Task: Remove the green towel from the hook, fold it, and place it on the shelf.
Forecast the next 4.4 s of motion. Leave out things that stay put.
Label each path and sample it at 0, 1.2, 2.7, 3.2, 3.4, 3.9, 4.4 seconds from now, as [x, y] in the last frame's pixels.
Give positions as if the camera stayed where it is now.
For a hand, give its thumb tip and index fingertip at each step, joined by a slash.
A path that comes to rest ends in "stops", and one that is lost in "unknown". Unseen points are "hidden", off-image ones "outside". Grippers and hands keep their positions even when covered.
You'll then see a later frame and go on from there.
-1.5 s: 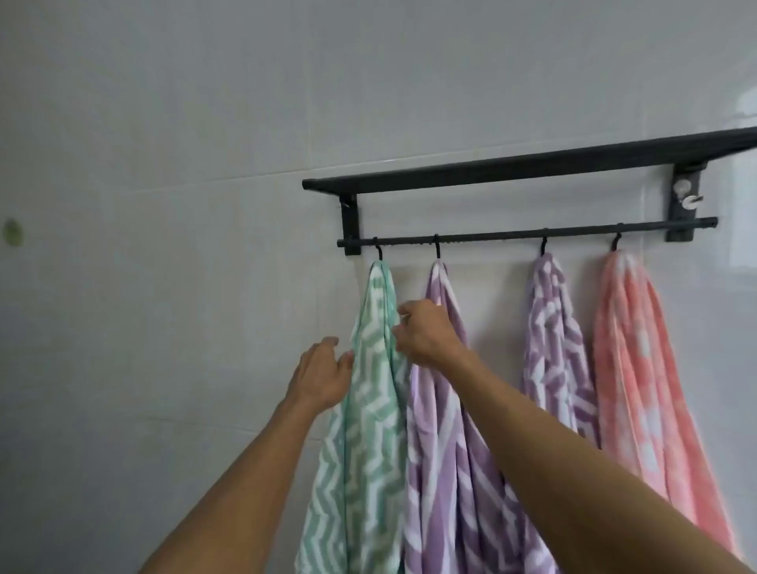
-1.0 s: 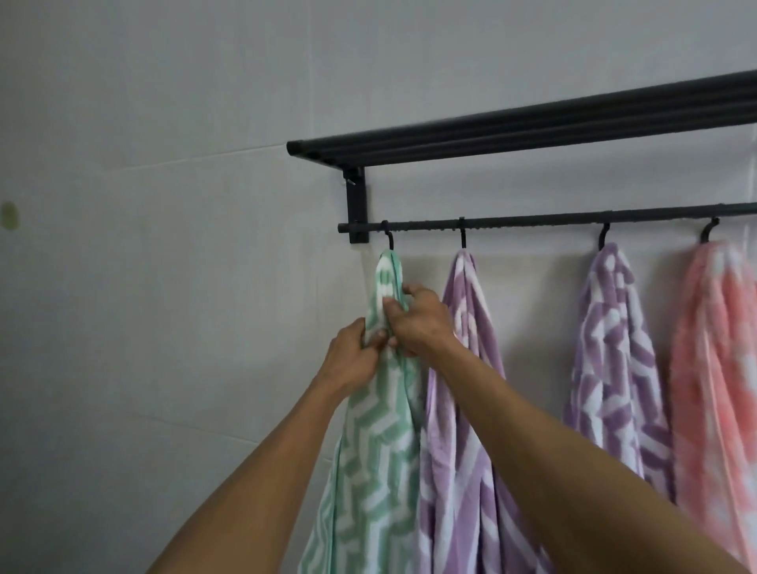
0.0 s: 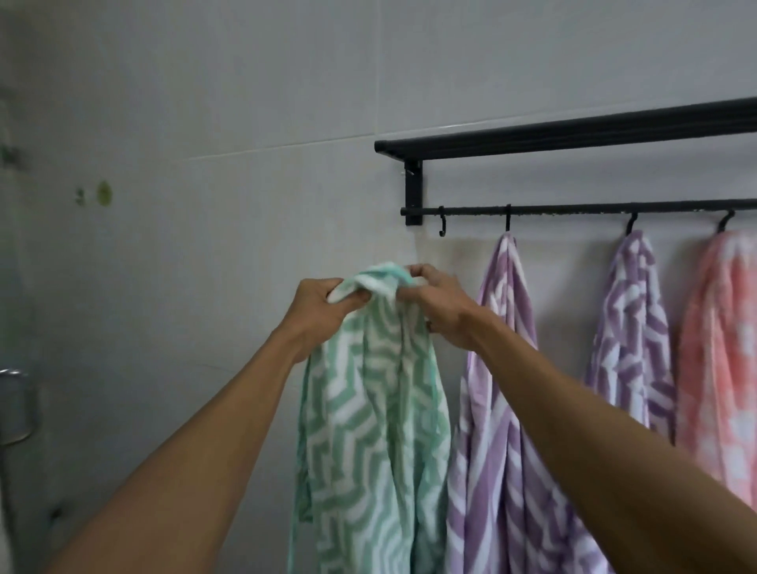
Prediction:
green and white chevron towel: [374, 426] outside outside outside outside outside outside
left hand: [369, 295]/[364, 301] [590, 407]/[533, 375] outside [536, 334]/[512, 345] [704, 570]/[618, 462] [465, 338]/[461, 364] [622, 435]/[584, 460]

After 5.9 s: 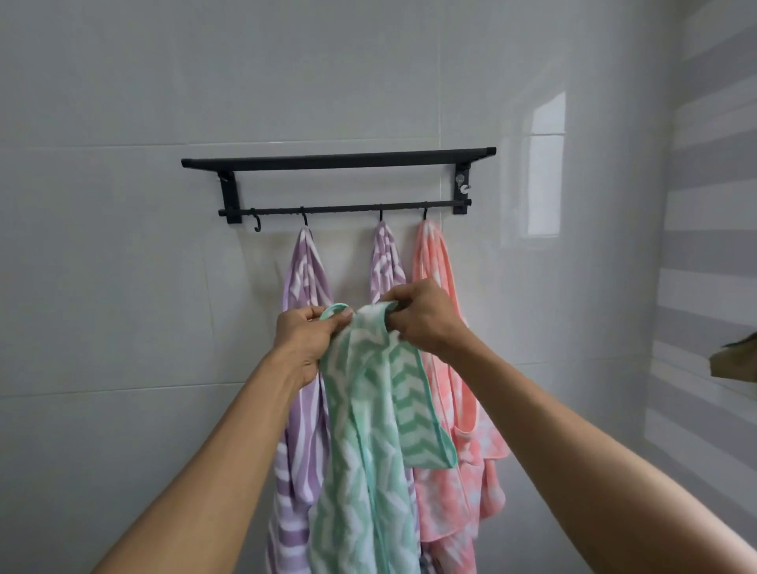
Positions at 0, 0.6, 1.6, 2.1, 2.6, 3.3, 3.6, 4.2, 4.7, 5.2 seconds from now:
green and white chevron towel: [373, 444] [397, 442] [333, 447] [353, 436] [382, 434] [354, 441] [350, 452] [332, 458] [351, 491] [357, 481]
left hand: [353, 315]/[343, 318] [355, 300]/[358, 308] [238, 310]/[249, 309] [223, 276]/[234, 280] [255, 273]/[242, 282] [237, 267]/[224, 272] [236, 271]/[223, 276] [209, 290]/[198, 298] [252, 396]/[244, 411] [272, 390]/[275, 391]
right hand: [380, 323]/[375, 312] [349, 300]/[358, 318] [414, 430]/[437, 424] [461, 285]/[455, 271] [483, 274]/[489, 257] [455, 295]/[468, 274] [441, 300]/[445, 262] [440, 288]/[444, 288] [430, 395]/[437, 390] [422, 361]/[427, 378]

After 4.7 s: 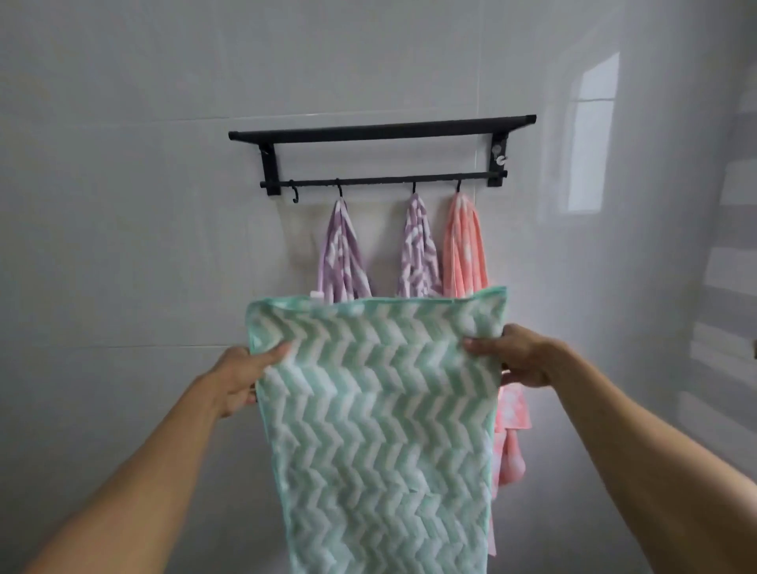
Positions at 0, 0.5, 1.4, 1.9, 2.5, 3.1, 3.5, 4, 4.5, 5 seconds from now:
green and white chevron towel: [381, 436] [387, 427] [369, 445] [394, 448] [395, 450] [389, 452] [384, 465] [385, 462] [378, 452] [371, 452]
left hand: [294, 349]/[286, 363] [313, 344]/[314, 347] [288, 306]/[285, 311] [308, 356]/[314, 357] [315, 348]/[319, 348] [305, 345]/[307, 340] [292, 335]/[296, 332] [277, 337]/[271, 339] [277, 317]/[262, 299] [274, 319]/[269, 303]
right hand: [457, 354]/[463, 354] [451, 323]/[455, 342] [461, 328]/[455, 337] [462, 361]/[455, 363] [480, 349]/[470, 358] [465, 329]/[460, 335] [463, 310]/[463, 323] [459, 315]/[467, 322] [462, 316]/[475, 315] [466, 314]/[468, 307]

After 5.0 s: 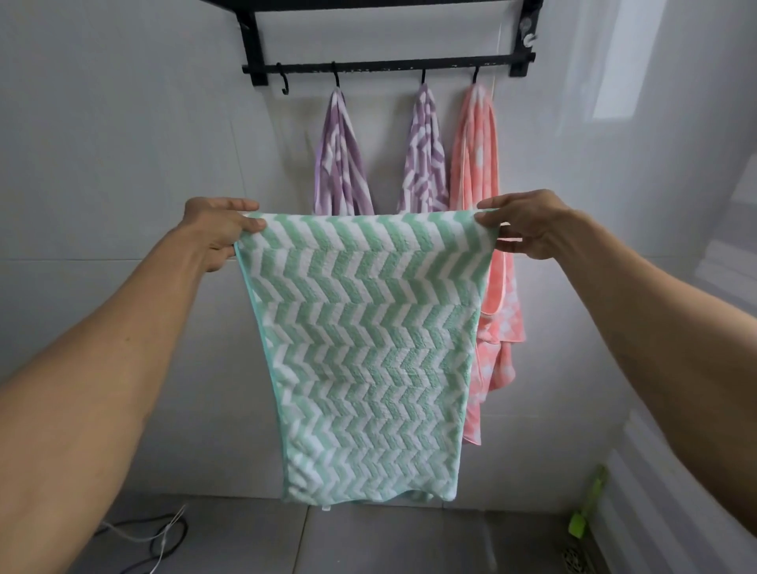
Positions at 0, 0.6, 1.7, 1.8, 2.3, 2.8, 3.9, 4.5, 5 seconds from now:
green and white chevron towel: [370, 355] [369, 369] [371, 337] [377, 361] [375, 373] [385, 379] [364, 327] [369, 343] [364, 286]
left hand: [267, 223]/[260, 206] [262, 243]/[256, 221] [280, 232]/[272, 222] [296, 277]/[292, 280] [279, 216]/[289, 236] [293, 284]/[298, 288] [275, 253]/[255, 229] [277, 291]/[263, 260] [275, 245]/[265, 229]
right hand: [475, 219]/[477, 213] [470, 236]/[476, 227] [484, 222]/[487, 218] [473, 290]/[481, 287] [489, 253]/[475, 274] [483, 276]/[474, 293] [465, 254]/[465, 237] [469, 267]/[468, 251] [483, 198]/[478, 209]

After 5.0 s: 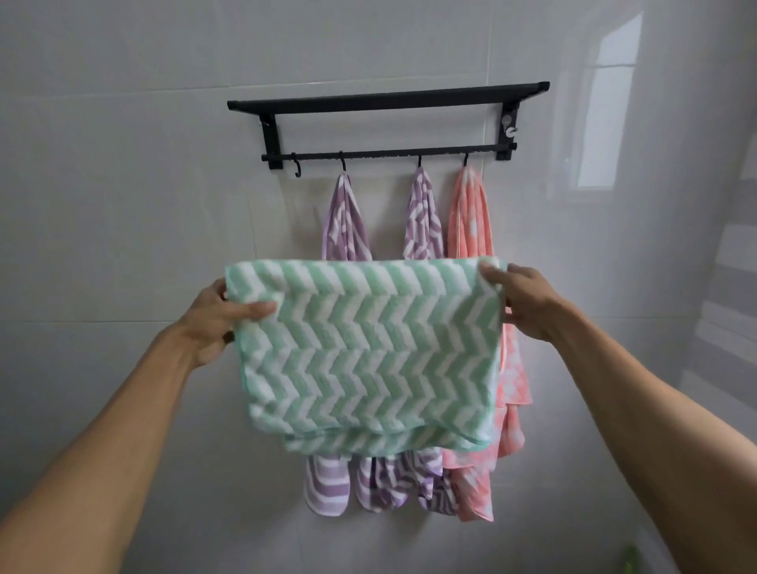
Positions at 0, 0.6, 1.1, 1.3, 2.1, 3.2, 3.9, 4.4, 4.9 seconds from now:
green and white chevron towel: [367, 355] [382, 423] [389, 417] [380, 389] [360, 328] [349, 393] [312, 382] [302, 350] [305, 291]
left hand: [284, 318]/[275, 301] [291, 362]/[295, 373] [295, 391]/[302, 365] [285, 365]/[286, 331] [235, 279]/[240, 289] [255, 338]/[256, 356] [228, 354]/[225, 373] [196, 301]/[204, 326] [138, 249]/[152, 237]
right hand: [476, 273]/[472, 282] [479, 350]/[453, 369] [473, 386]/[458, 383] [474, 352]/[467, 340] [484, 287]/[476, 278] [472, 348]/[432, 374] [389, 372]/[397, 379] [401, 324]/[406, 343] [465, 283]/[436, 270]

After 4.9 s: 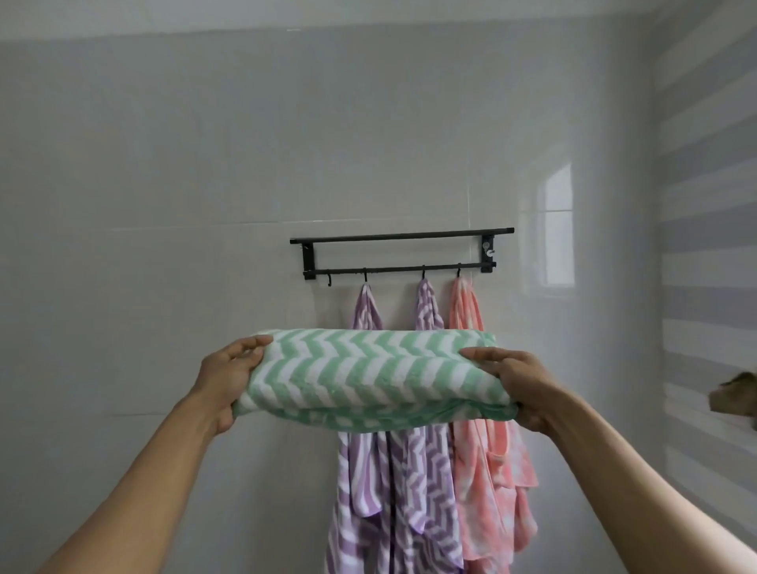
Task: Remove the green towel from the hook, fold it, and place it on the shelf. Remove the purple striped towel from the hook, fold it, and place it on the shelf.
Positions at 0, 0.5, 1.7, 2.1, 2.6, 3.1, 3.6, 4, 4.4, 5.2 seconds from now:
green and white chevron towel: [374, 378] [339, 249] [330, 219] stops
left hand: [263, 351]/[271, 342] [249, 232]/[249, 230] [273, 215]/[278, 219] [276, 220]/[280, 227] [313, 202]/[313, 204] [304, 204]/[301, 210] [310, 201]/[306, 217] [347, 237]/[340, 253] [355, 325]/[355, 331] [364, 304]/[363, 311]
right hand: [481, 369]/[462, 361] [425, 235]/[418, 229] [390, 213]/[385, 218] [396, 218]/[390, 224] [342, 200]/[351, 201] [359, 198]/[368, 208] [378, 203]/[383, 221] [405, 248]/[401, 243] [420, 326]/[413, 322] [371, 304]/[371, 299]

